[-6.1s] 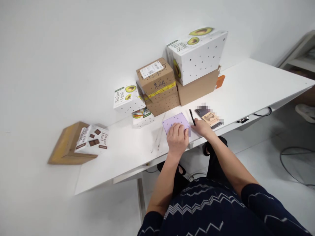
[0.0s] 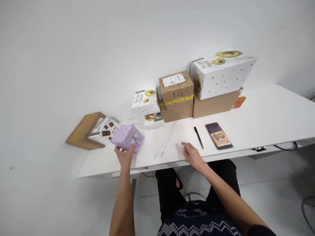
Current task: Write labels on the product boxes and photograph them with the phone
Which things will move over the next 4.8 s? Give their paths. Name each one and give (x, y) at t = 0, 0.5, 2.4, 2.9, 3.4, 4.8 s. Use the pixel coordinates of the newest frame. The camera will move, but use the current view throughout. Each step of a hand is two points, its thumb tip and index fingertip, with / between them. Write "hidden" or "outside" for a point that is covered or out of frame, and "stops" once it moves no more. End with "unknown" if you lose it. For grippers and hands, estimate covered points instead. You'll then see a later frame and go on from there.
small purple box: (128, 138) hidden (137, 119) stops
white chocolate Super Meal box: (105, 130) (105, 130) (177, 143) (169, 141) (175, 138) (178, 143)
right hand: (186, 149)/(181, 143) (186, 151)/(183, 149) (194, 149)/(193, 140) (189, 150)/(186, 145) (179, 158)/(183, 142) (193, 147)/(194, 143)

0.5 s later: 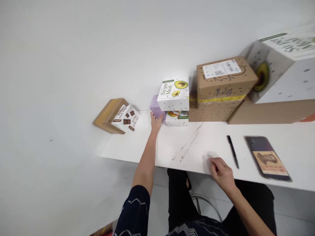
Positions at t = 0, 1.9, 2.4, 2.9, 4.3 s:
white chocolate Super Meal box: (126, 119) (202, 151) (193, 146) (205, 147) (203, 151)
right hand: (213, 163)/(208, 160) (227, 166)/(226, 153) (218, 165)/(214, 156) (210, 179)/(220, 159) (226, 163)/(225, 157)

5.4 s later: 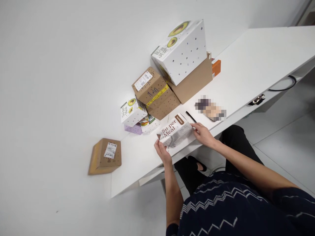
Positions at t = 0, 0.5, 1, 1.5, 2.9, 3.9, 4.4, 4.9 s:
black pen: (192, 118) (192, 118) (191, 116) (192, 102) (178, 119) (188, 115) (184, 121) (184, 121)
left hand: (160, 142)/(159, 138) (169, 145)/(162, 142) (175, 148)/(172, 143) (179, 133)/(179, 130) (184, 132)/(183, 126) stops
right hand: (195, 131)/(188, 124) (194, 127)/(186, 124) (194, 120)/(195, 119) (185, 107)/(187, 108) (179, 121)/(179, 123) (192, 121)/(195, 118) (201, 114)/(207, 105) (204, 111)/(209, 103)

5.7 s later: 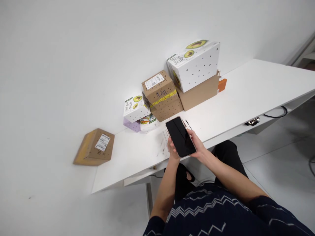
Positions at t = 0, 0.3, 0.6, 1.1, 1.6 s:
smartphone: (181, 137) (181, 137) (182, 136) (199, 125) (206, 119)
white chocolate Super Meal box: (166, 137) (166, 137) (166, 137) (178, 133) (179, 133)
right hand: (185, 130)/(173, 134) (185, 131)/(173, 134) (185, 129)/(173, 132) (202, 120)/(194, 120) (202, 123)/(205, 117)

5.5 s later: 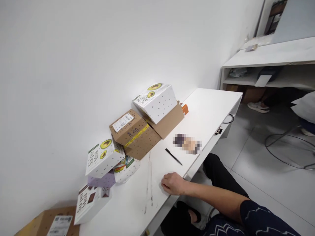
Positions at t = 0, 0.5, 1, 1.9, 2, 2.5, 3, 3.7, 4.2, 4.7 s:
black pen: (174, 157) (174, 157) (174, 157) (176, 150) (176, 148) (180, 151) stops
brown BOPP cardboard box: (49, 224) hidden hidden (151, 172) (151, 172) (149, 171) (154, 170) (152, 170) (160, 173) (156, 173)
right hand: (163, 186)/(166, 186) (164, 186)/(166, 186) (164, 186)/(166, 188) (181, 153)/(178, 153) (180, 151)/(177, 151) (169, 158)/(167, 154) (179, 169)/(175, 159) (174, 155)/(170, 153) (189, 163)/(181, 156) (173, 166)/(171, 157)

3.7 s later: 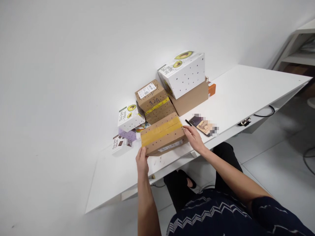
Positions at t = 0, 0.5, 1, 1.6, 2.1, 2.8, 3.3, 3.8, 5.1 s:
smartphone: (204, 125) (204, 125) (204, 125) (200, 123) (202, 124) (171, 137) (173, 138) (174, 135) (214, 123)
black pen: (190, 125) (190, 125) (190, 125) (190, 125) (190, 125) (190, 125) (190, 125) (190, 125) (199, 105)
brown BOPP cardboard box: (164, 135) (170, 140) (168, 136) (171, 136) (174, 139) (159, 139) (159, 139) (159, 139) (171, 139)
left hand: (143, 147)/(146, 145) (154, 163)/(149, 156) (175, 147)/(170, 138) (182, 143)/(174, 131) (182, 145)/(175, 134) unknown
right hand: (185, 129)/(182, 127) (198, 141)/(192, 133) (182, 138)/(182, 131) (199, 128)/(204, 116) (203, 128)/(206, 116) (175, 130)/(164, 134) (176, 130)/(166, 134) (179, 127)/(167, 130) (190, 109)/(190, 110)

